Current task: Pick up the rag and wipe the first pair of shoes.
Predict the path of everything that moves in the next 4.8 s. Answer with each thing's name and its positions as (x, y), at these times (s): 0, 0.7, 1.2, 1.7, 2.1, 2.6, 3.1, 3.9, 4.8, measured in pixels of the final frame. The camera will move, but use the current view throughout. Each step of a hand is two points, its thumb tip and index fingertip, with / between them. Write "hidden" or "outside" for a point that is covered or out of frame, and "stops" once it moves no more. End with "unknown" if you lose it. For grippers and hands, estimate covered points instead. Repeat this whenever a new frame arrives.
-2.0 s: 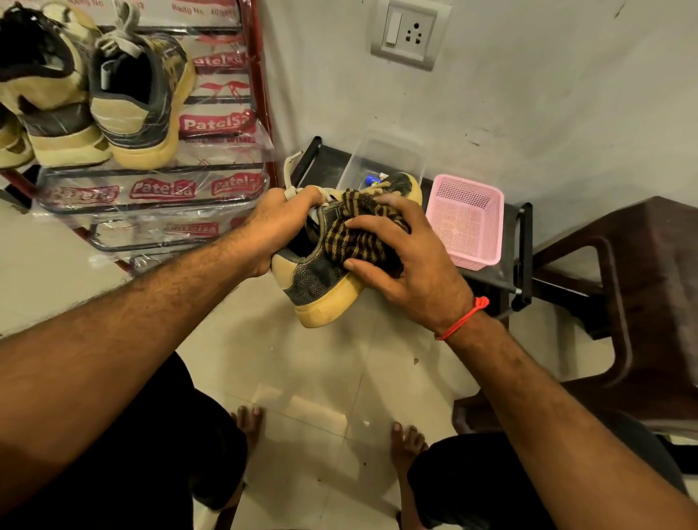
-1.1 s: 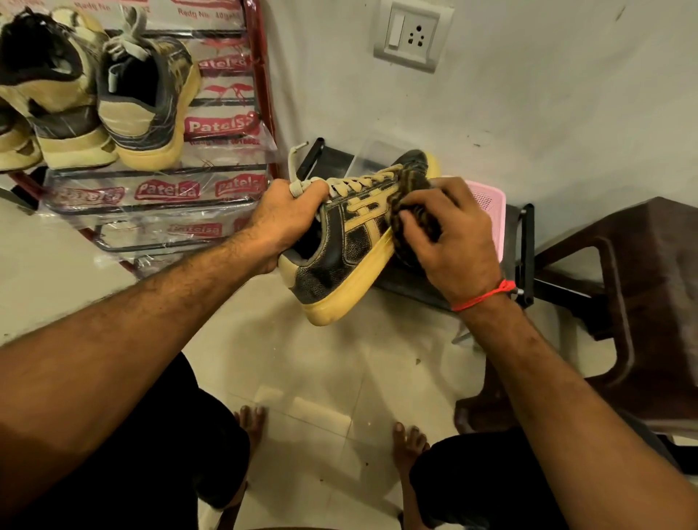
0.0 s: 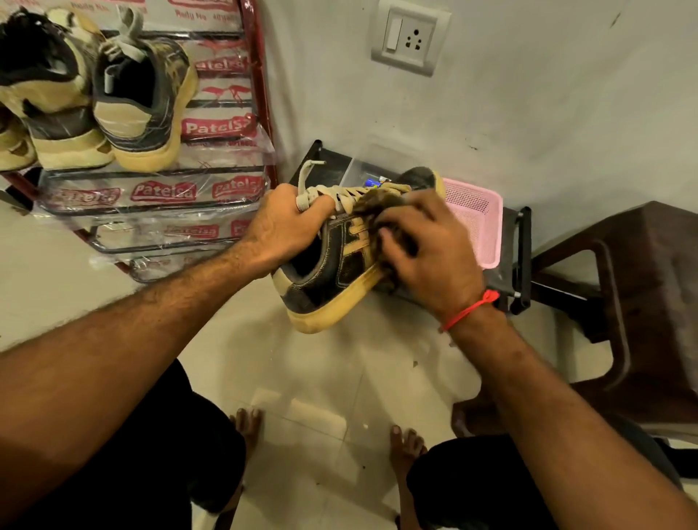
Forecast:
dark grey sneaker with yellow sole: (349, 246) (372, 253) (355, 256) (352, 220) (399, 191) (364, 248) (353, 258) (346, 282) (329, 261)
black and yellow checked rag: (387, 229) (475, 208) (402, 227) (390, 247) (481, 206) (430, 230) (422, 214) (377, 227) (397, 215)
left hand: (330, 199)/(324, 226) (354, 216)/(335, 242) (344, 218)/(326, 243) (340, 171)/(345, 195) (404, 287)/(395, 227) (370, 214)/(377, 217) (346, 172)/(364, 215) (353, 218)/(346, 244) (352, 193)/(339, 234)
right hand: (388, 231)/(386, 220) (475, 191)/(481, 183) (388, 250)/(385, 234) (385, 226)/(391, 211) (481, 174)/(488, 170) (419, 216)/(413, 207) (395, 230)/(402, 200) (371, 247)/(367, 221) (376, 247)/(370, 222)

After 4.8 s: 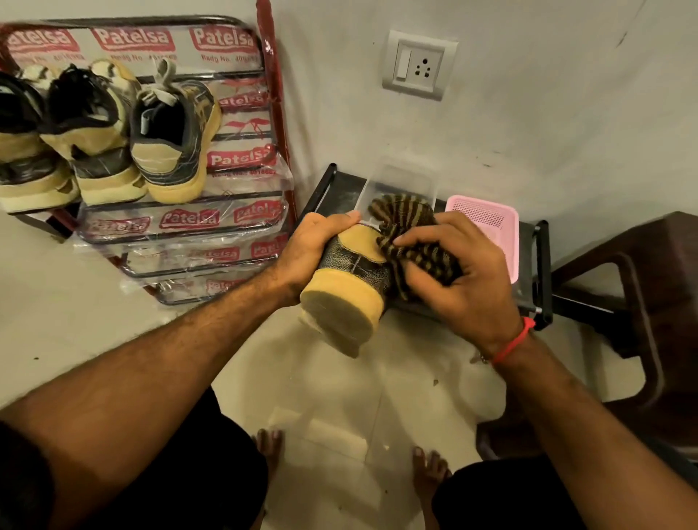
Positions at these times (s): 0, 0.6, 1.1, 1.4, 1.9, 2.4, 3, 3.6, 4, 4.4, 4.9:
dark grey sneaker with yellow sole: (349, 284) hidden hidden hidden (338, 316) (339, 326) (340, 308) (353, 295) (353, 316) (364, 343) (386, 353)
black and yellow checked rag: (414, 240) hidden hidden hidden (377, 266) (365, 282) (438, 235) (423, 250) (383, 265) (404, 240) (450, 231)

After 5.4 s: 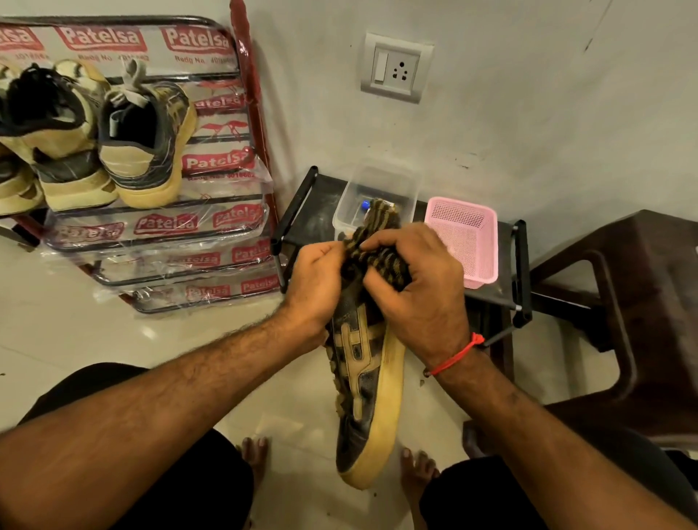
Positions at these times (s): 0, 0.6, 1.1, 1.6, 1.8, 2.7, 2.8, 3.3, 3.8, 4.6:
dark grey sneaker with yellow sole: (366, 352) (374, 335) (373, 340) (381, 340) (355, 281) (351, 310) (355, 316) (329, 293) (335, 296) (325, 300)
black and yellow checked rag: (380, 243) (407, 228) (358, 271) (381, 239) (314, 326) (411, 233) (416, 233) (361, 294) (360, 317) (349, 303)
left hand: (348, 241)/(370, 261) (361, 231)/(375, 256) (350, 227)/(364, 248) (353, 232)/(364, 250) (333, 211)/(348, 224) (355, 219)/(354, 253) (358, 222)/(355, 258) (317, 204)/(321, 242) (318, 202)/(323, 236) (304, 201)/(314, 228)
right hand: (369, 262)/(367, 243) (401, 242)/(400, 219) (365, 273)/(357, 252) (381, 253)/(376, 234) (324, 345)/(315, 325) (411, 234)/(413, 215) (412, 234)/(417, 214) (347, 290)/(354, 270) (349, 296)/(345, 284) (342, 294)/(338, 281)

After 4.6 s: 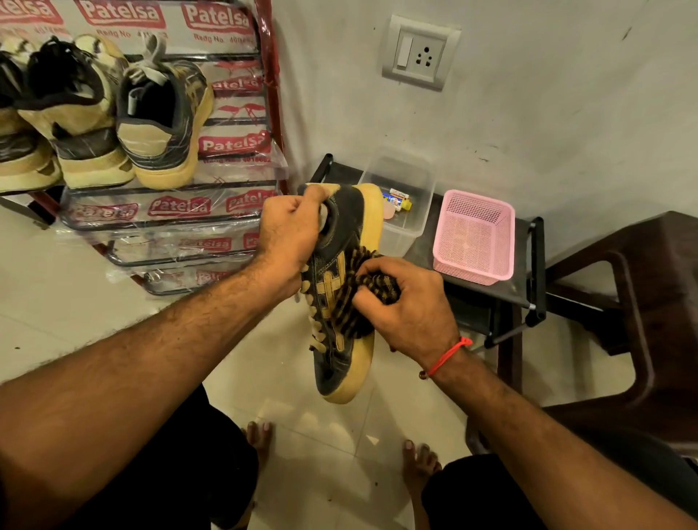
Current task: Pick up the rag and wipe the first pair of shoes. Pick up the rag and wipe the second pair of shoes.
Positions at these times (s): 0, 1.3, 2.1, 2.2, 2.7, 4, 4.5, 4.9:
dark grey sneaker with yellow sole: (340, 290) (325, 273) (312, 259) (313, 257) (306, 241) (244, 106) (237, 120) (237, 120)
black and yellow checked rag: (365, 293) (355, 329) (375, 293) (397, 262) (394, 238) (352, 206) (336, 185) (329, 190)
left hand: (322, 187)/(331, 215) (299, 180)/(310, 206) (286, 153)/(296, 179) (308, 158)/(312, 188) (288, 204)/(285, 198) (228, 135)/(235, 105) (196, 104)/(184, 92) (156, 138)/(153, 121)
right hand: (359, 284)/(355, 271) (341, 323)/(331, 305) (369, 275)/(365, 263) (392, 238)/(391, 225) (393, 205)/(396, 194) (359, 176)/(360, 167) (337, 193)/(355, 161) (340, 197)/(352, 171)

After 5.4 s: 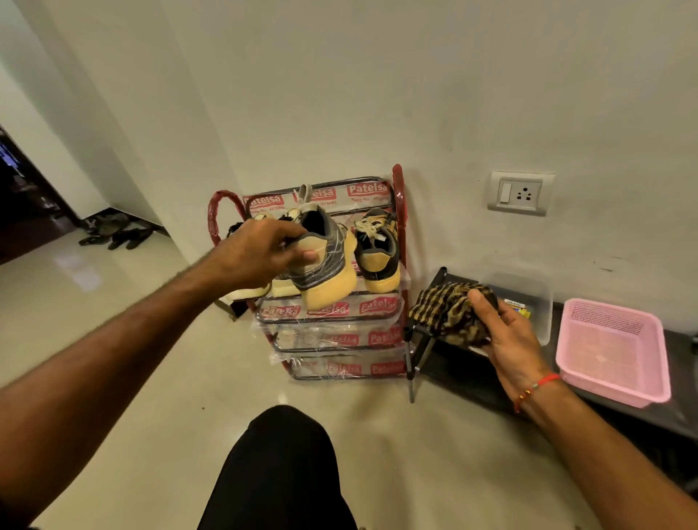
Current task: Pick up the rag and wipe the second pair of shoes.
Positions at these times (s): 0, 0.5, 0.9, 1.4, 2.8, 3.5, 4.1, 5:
grey sneaker with yellow sole: (324, 254) (432, 354) (463, 391) (462, 405) (445, 367) (448, 359) (449, 343) (458, 348)
black and yellow checked rag: (453, 311) (519, 333) (512, 344) (492, 345) (460, 373) (469, 367) (455, 367) (492, 349)
left hand: (315, 254)/(314, 245) (426, 321)/(431, 332) (454, 341)/(448, 372) (459, 333)/(467, 356) (449, 314)/(453, 332) (461, 325)/(450, 335) (435, 315)/(436, 328) (431, 305)/(428, 327)
right hand: (470, 294)/(459, 295) (535, 306)/(520, 307) (508, 353)/(501, 321) (514, 360)/(495, 334) (465, 378)/(456, 362) (473, 374)/(465, 358) (446, 382)/(444, 350) (491, 362)/(482, 337)

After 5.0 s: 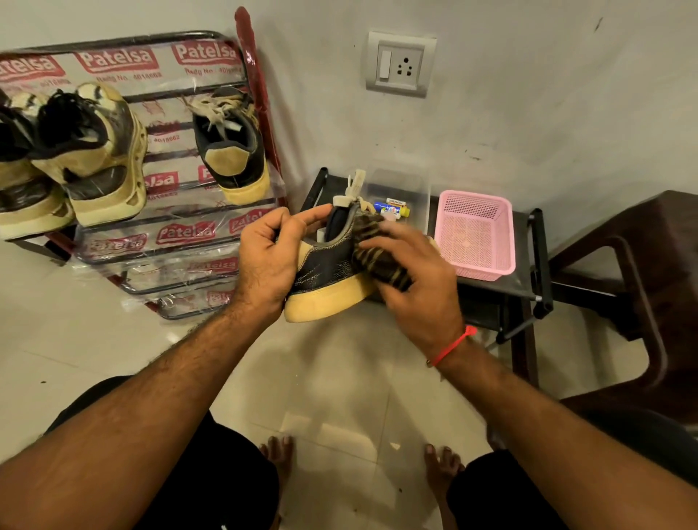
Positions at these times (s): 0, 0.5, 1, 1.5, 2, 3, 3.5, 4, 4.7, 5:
grey sneaker with yellow sole: (344, 260) (342, 263) (342, 264) (350, 277) (352, 284) (343, 308) (352, 296) (353, 301) (349, 292) (355, 302)
black and yellow checked rag: (380, 257) (370, 261) (341, 275) (392, 260) (390, 249) (357, 309) (395, 272) (391, 275) (395, 270) (383, 272)
left hand: (306, 214)/(306, 242) (310, 218)/(310, 244) (318, 217)/(317, 245) (312, 228)/(318, 253) (349, 227)/(341, 260) (354, 257)/(358, 287) (354, 254)/(353, 277) (358, 254)/(357, 275) (353, 244)/(353, 269) (352, 256)/(353, 271)
right hand: (379, 271)/(368, 244) (354, 281)/(344, 261) (339, 287)/(328, 269) (379, 266)/(366, 244) (393, 261)/(381, 237) (358, 314)/(343, 303) (380, 284)/(368, 277) (381, 284)/(370, 276) (384, 274)/(364, 251) (365, 284)/(362, 256)

